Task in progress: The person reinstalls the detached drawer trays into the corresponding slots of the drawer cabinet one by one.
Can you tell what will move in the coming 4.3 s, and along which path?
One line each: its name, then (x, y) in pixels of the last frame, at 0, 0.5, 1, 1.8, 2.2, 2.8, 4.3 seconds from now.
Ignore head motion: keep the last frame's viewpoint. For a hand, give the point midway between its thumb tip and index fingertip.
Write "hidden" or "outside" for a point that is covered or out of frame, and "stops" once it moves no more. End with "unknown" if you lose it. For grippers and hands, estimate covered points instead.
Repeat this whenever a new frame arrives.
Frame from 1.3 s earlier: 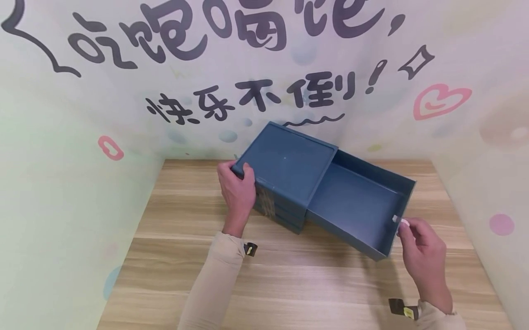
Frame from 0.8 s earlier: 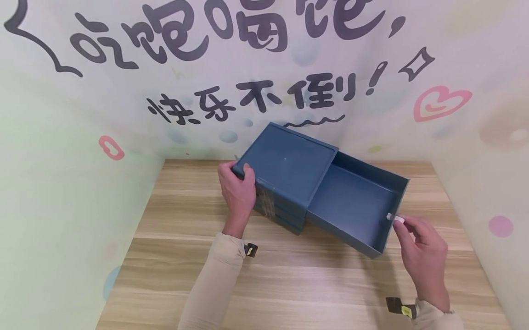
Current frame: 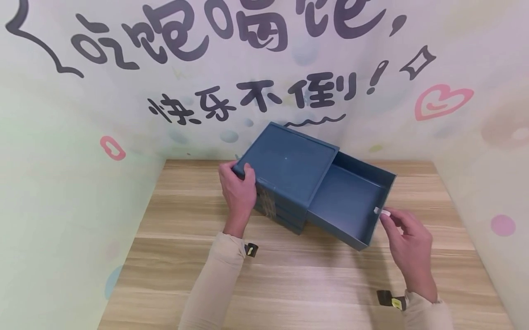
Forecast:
blue plastic drawer tray: (350, 199) (345, 197) (343, 195) (336, 191) (334, 190) (330, 187) (326, 182)
right hand: (382, 213) (373, 211) (368, 208) (354, 201) (348, 199) (341, 196) (330, 191)

